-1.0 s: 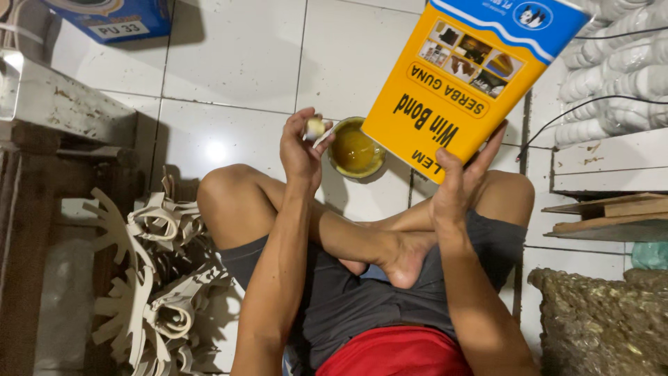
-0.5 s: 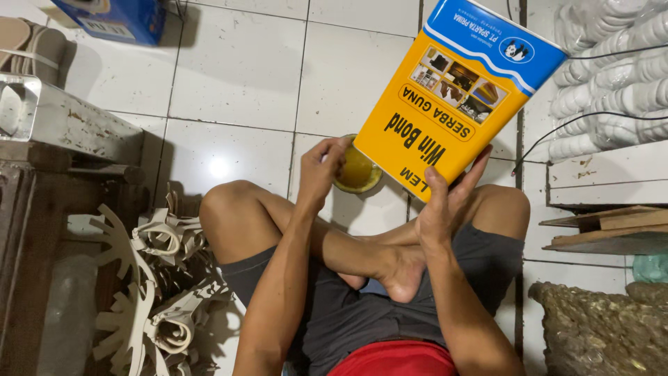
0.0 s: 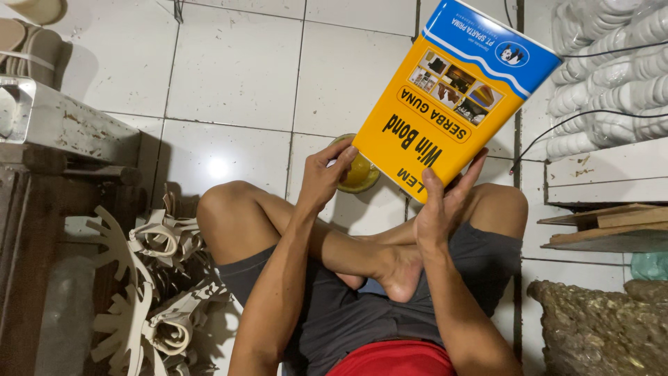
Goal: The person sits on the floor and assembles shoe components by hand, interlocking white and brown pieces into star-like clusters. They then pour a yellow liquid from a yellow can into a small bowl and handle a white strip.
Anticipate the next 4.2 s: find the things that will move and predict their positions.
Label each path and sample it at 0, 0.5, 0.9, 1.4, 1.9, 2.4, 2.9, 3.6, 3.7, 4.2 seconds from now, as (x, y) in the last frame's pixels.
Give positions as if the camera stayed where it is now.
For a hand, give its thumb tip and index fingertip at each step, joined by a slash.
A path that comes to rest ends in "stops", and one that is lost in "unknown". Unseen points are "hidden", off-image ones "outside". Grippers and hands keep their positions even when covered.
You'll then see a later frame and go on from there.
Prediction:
yellow and blue Win Bond glue can: (451, 98) (461, 98) (451, 96) (456, 99) (498, 84) (520, 87) (411, 108) (434, 100) (437, 100) (440, 102)
left hand: (354, 149)/(357, 141) (349, 148)/(360, 136) (338, 146)/(351, 133) (319, 143)/(329, 138) (308, 147)/(309, 147) (315, 151)/(311, 149) (316, 155)/(314, 153) (323, 159)/(323, 164) stops
right hand: (428, 173)/(480, 149) (432, 171)/(487, 147) (418, 173)/(482, 143) (425, 177)/(484, 140) (467, 168)/(515, 128) (514, 178)/(565, 126) (406, 176)/(455, 135) (428, 167)/(467, 132) stops

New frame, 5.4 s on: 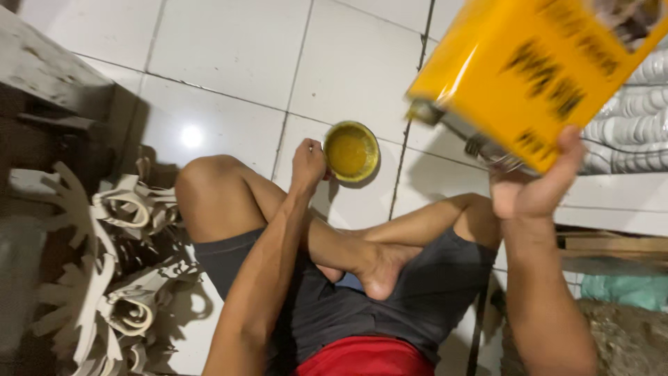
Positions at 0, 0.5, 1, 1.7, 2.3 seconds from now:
yellow and blue Win Bond glue can: (538, 73) (339, 34) (256, 28) stops
small white screw cap: hidden (285, 154) (216, 126) outside outside
left hand: (318, 142)/(323, 147) (265, 125)/(284, 131) (193, 110)/(206, 101) outside (303, 64)/outside
right hand: (559, 133)/(547, 98) (383, 49)/(335, 52) (326, 85)/(308, 93) (404, 187)/(397, 179) (393, 187)/(388, 179)

